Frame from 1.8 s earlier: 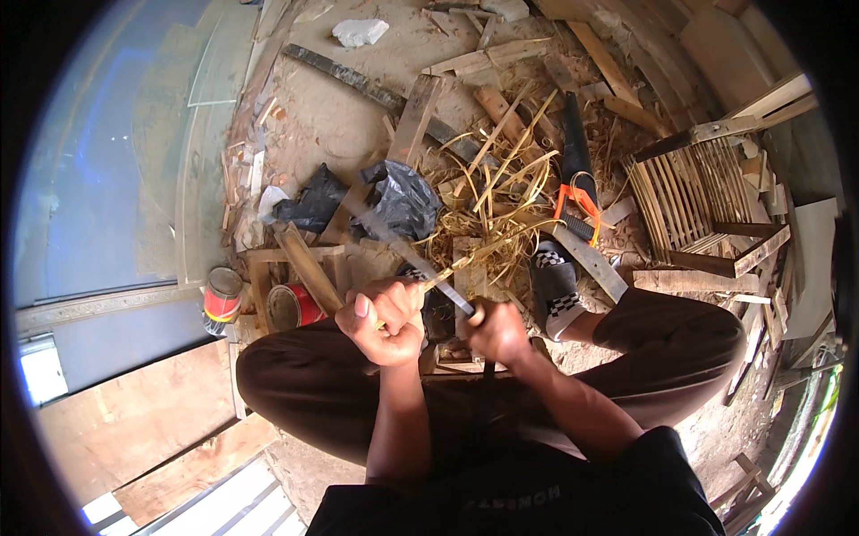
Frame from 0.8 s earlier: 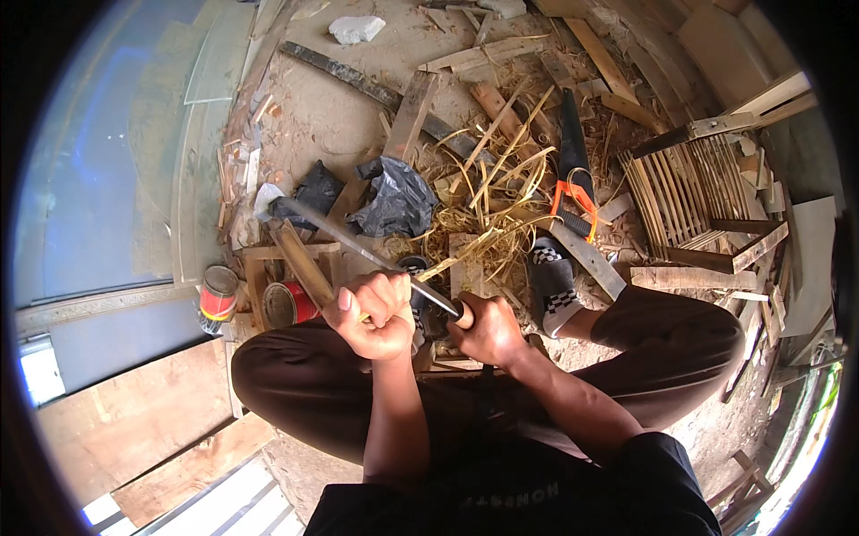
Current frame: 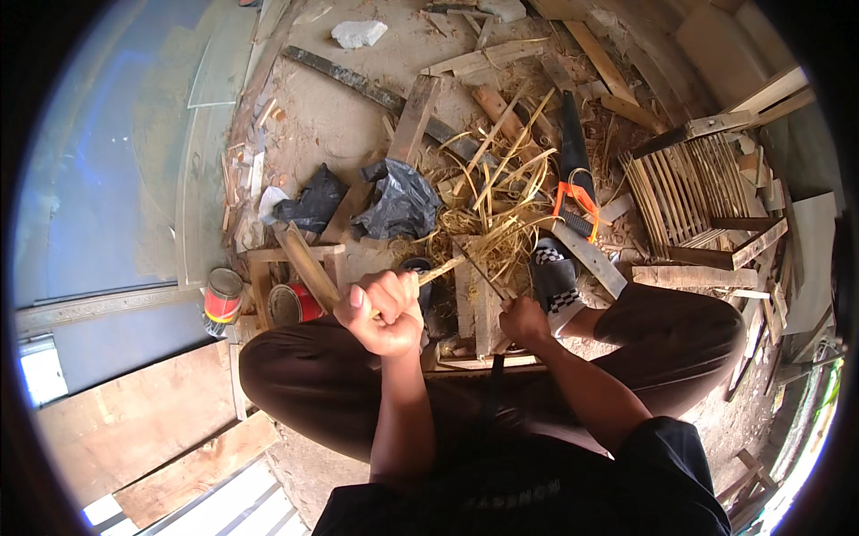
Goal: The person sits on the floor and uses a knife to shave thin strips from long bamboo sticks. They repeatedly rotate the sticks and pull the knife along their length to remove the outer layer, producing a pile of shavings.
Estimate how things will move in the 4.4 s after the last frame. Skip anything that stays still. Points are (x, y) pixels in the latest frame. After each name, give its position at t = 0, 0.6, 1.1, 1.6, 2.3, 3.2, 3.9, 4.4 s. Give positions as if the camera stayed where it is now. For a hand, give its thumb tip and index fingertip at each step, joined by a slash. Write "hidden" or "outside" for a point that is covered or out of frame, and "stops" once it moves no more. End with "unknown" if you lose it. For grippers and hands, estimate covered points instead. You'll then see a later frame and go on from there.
long knife with wooden handle: (487, 279) (493, 287) (489, 284) (453, 284) (392, 260) (423, 240) (400, 251) (417, 264)
thin bamboo stick: (429, 276) (435, 280) (421, 282) (426, 285) (431, 278) (433, 269) (414, 282) (411, 283)
left hand: (348, 298)/(383, 325) (358, 297)/(387, 326) (321, 300)/(363, 325) (336, 312)/(371, 337) (356, 303)/(381, 334) (372, 321)/(421, 304) (338, 323)/(399, 315) (339, 323)/(400, 306)
right hand: (504, 309)/(508, 315) (509, 319)/(510, 319) (507, 318)/(509, 315) (468, 307)/(473, 318) (449, 329)/(465, 333) (459, 310)/(466, 328) (448, 323)/(465, 330) (454, 325)/(469, 336)

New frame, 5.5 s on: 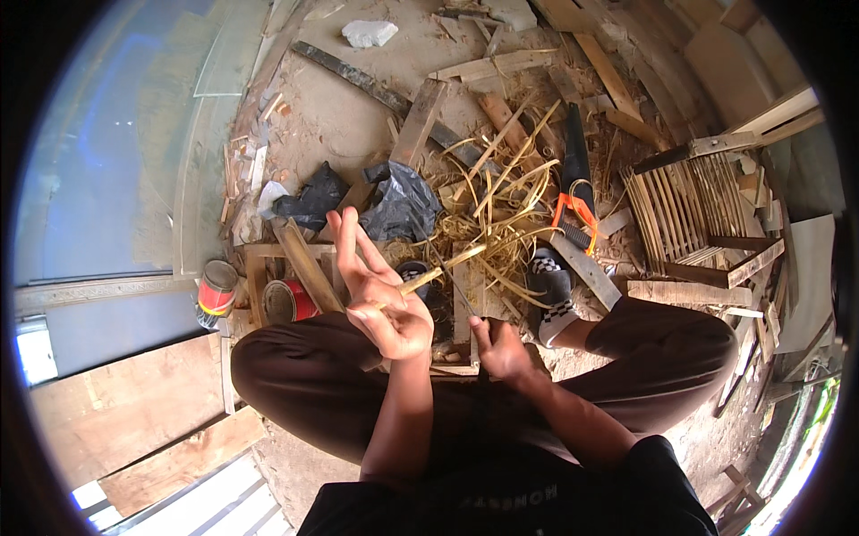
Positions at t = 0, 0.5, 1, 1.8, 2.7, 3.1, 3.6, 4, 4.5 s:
long knife with wooden handle: (456, 285) (461, 289) (465, 283) (465, 270) (470, 264) (477, 271) (485, 282) (491, 282) (470, 288)
thin bamboo stick: (420, 280) (415, 276) (409, 271) (391, 252) (416, 250) (415, 264) (402, 263) (382, 266) (382, 271)
left hand: (336, 317)/(399, 301) (324, 314)/(386, 300) (322, 302)/(386, 290) (330, 245)/(386, 257) (344, 180)/(392, 213) (333, 185)/(383, 214) (311, 201)/(359, 223) (290, 234)/(341, 250) (293, 263)/(341, 274)
right hand: (464, 326)/(475, 334) (473, 318)/(485, 340) (476, 310)/(490, 330) (475, 310)/(485, 317) (484, 293)/(487, 319) (489, 302)/(496, 328) (493, 302)/(502, 323) (508, 299)/(522, 315) (492, 317)/(504, 318)

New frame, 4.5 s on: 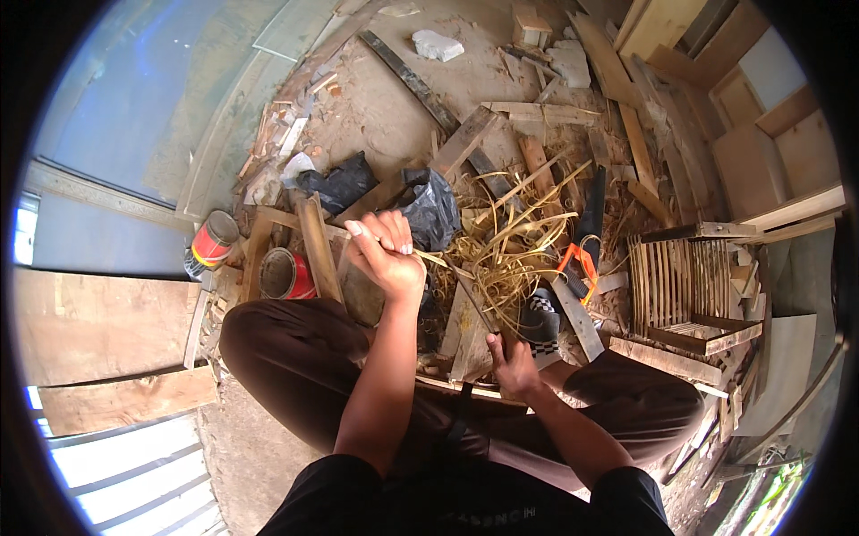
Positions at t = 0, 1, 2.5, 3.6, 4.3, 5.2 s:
long knife with wooden handle: (476, 304) (448, 291) (438, 246) (439, 248) (451, 252) (437, 245)
thin bamboo stick: (425, 256) (438, 261) (459, 260) (459, 271) (469, 269) (471, 270)
left hand: (344, 221)/(383, 248) (356, 227)/(391, 258) (384, 233)/(417, 264) (370, 257)/(408, 288) (384, 272)/(431, 289) (382, 277)/(435, 288)
right hand: (492, 335)/(499, 341) (453, 330)/(457, 334) (460, 310)/(460, 330) (445, 312)/(453, 320) (456, 300)/(454, 315) (464, 312)/(465, 328)

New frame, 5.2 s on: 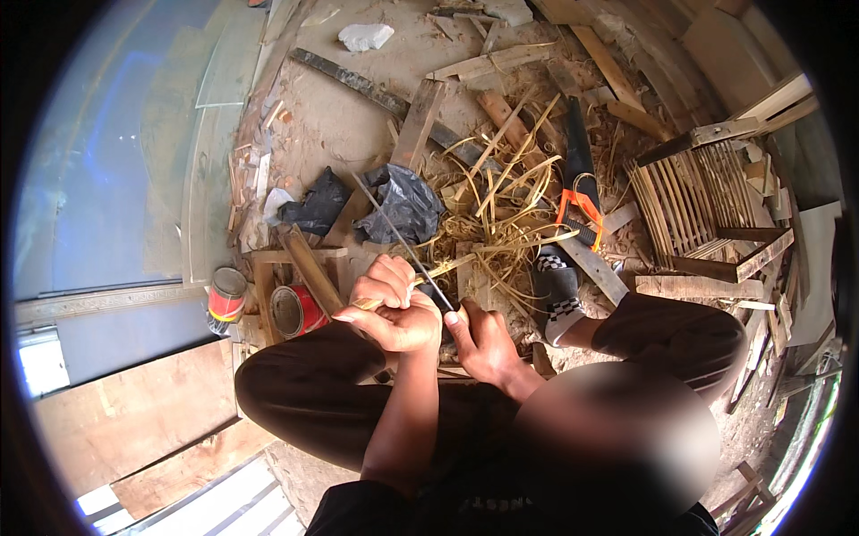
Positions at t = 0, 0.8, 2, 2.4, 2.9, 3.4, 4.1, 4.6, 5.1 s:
long knife with wooden handle: (407, 248) (410, 246) (420, 255) (414, 253) (447, 267) (436, 254) (450, 259) (465, 271) (467, 275)
thin bamboo stick: (421, 279) (430, 271) (409, 276) (411, 276) (413, 270) (417, 266) (416, 260) stops
left hand: (329, 319)/(393, 308) (336, 317)/(399, 307) (321, 313)/(383, 300) (329, 307)/(391, 293) (323, 305)/(385, 289) (329, 307)/(390, 289) (320, 301)/(384, 284) (311, 299)/(372, 284) (315, 294)/(378, 277)
right hand: (452, 309)/(463, 321) (456, 305)/(466, 318) (453, 314)/(465, 323) (457, 315)/(467, 325) (463, 302)/(470, 318) (461, 304)/(472, 319) (465, 295)/(471, 307) (469, 296)/(475, 308) (478, 294)/(480, 305)

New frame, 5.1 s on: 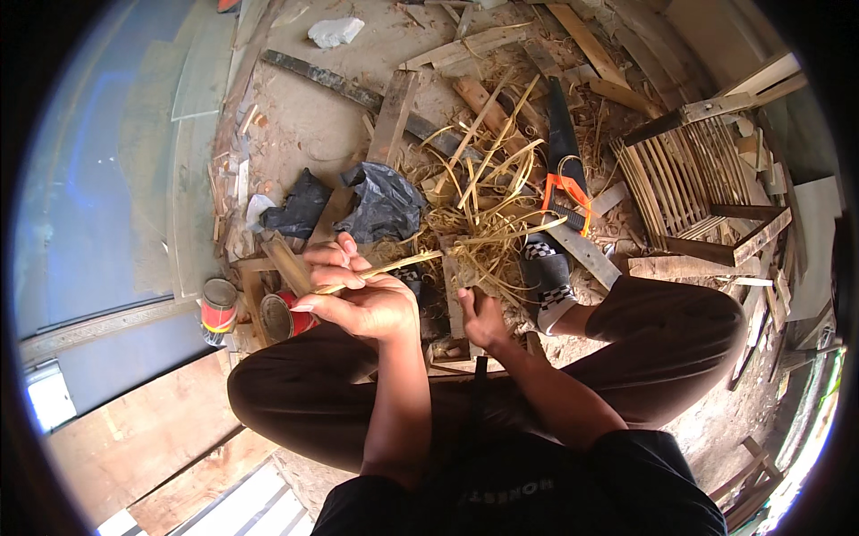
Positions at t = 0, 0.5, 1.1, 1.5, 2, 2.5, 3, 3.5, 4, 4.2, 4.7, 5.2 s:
long knife with wooden handle: (452, 268) (465, 274) (471, 277) (480, 280) (462, 276) (496, 280) (447, 282) (443, 276) (373, 268) (462, 280) (360, 266) (413, 289)
thin bamboo stick: (393, 265) (384, 263) (379, 265) (378, 270) (362, 281) (348, 284) (356, 296) (388, 288) (382, 297) (375, 295) stops
left hand: (287, 315)/(351, 289) (272, 310)/(333, 286) (265, 309)/(328, 286) (248, 307)/(307, 294) (247, 321)/(298, 307) (242, 326)/(289, 312) (254, 330)/(314, 319) (296, 307)/(349, 329) (287, 312)/(345, 341) (287, 310)/(346, 338) (271, 309)/(324, 336) (277, 311)/(335, 337)
right hand: (465, 287)/(468, 297) (471, 294)/(477, 304) (478, 298)/(485, 305) (487, 301)/(496, 307) (476, 300)/(488, 306) (514, 307)/(525, 309) (468, 309)/(480, 315) (456, 306)/(468, 317) (435, 329)/(447, 337) (461, 306)/(478, 329) (407, 336)/(425, 336) (430, 326)/(446, 339)

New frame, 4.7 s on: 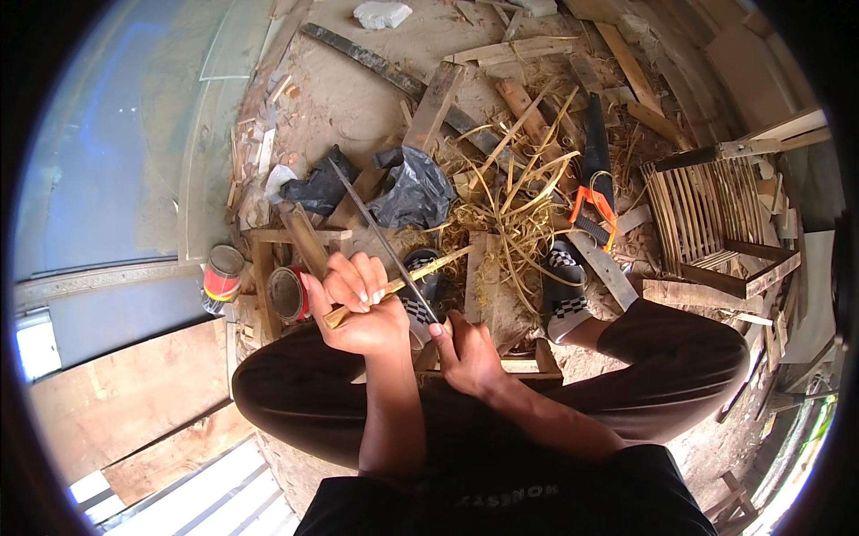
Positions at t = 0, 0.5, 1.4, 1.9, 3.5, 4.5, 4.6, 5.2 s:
long knife with wooden handle: (391, 252) (441, 282) (411, 256) (399, 251) (460, 272) (477, 286) (477, 294) (495, 276)
thin bamboo stick: (405, 279) (413, 283) (415, 276) (408, 278) (413, 272) (391, 275) (392, 274) (385, 273)
left hand: (302, 282)/(357, 318) (310, 286)/(369, 320) (312, 283)/(368, 316) (303, 283)/(360, 313) (303, 279)/(363, 307) (288, 278)/(339, 300) (288, 278)/(339, 300) (296, 267)/(347, 287)
right hand: (432, 328)/(447, 331) (455, 321)/(466, 337) (447, 320)/(459, 331) (447, 314)/(461, 330) (471, 295)/(476, 315) (485, 322)/(494, 333) (485, 323)/(494, 335) (515, 309)/(525, 316)

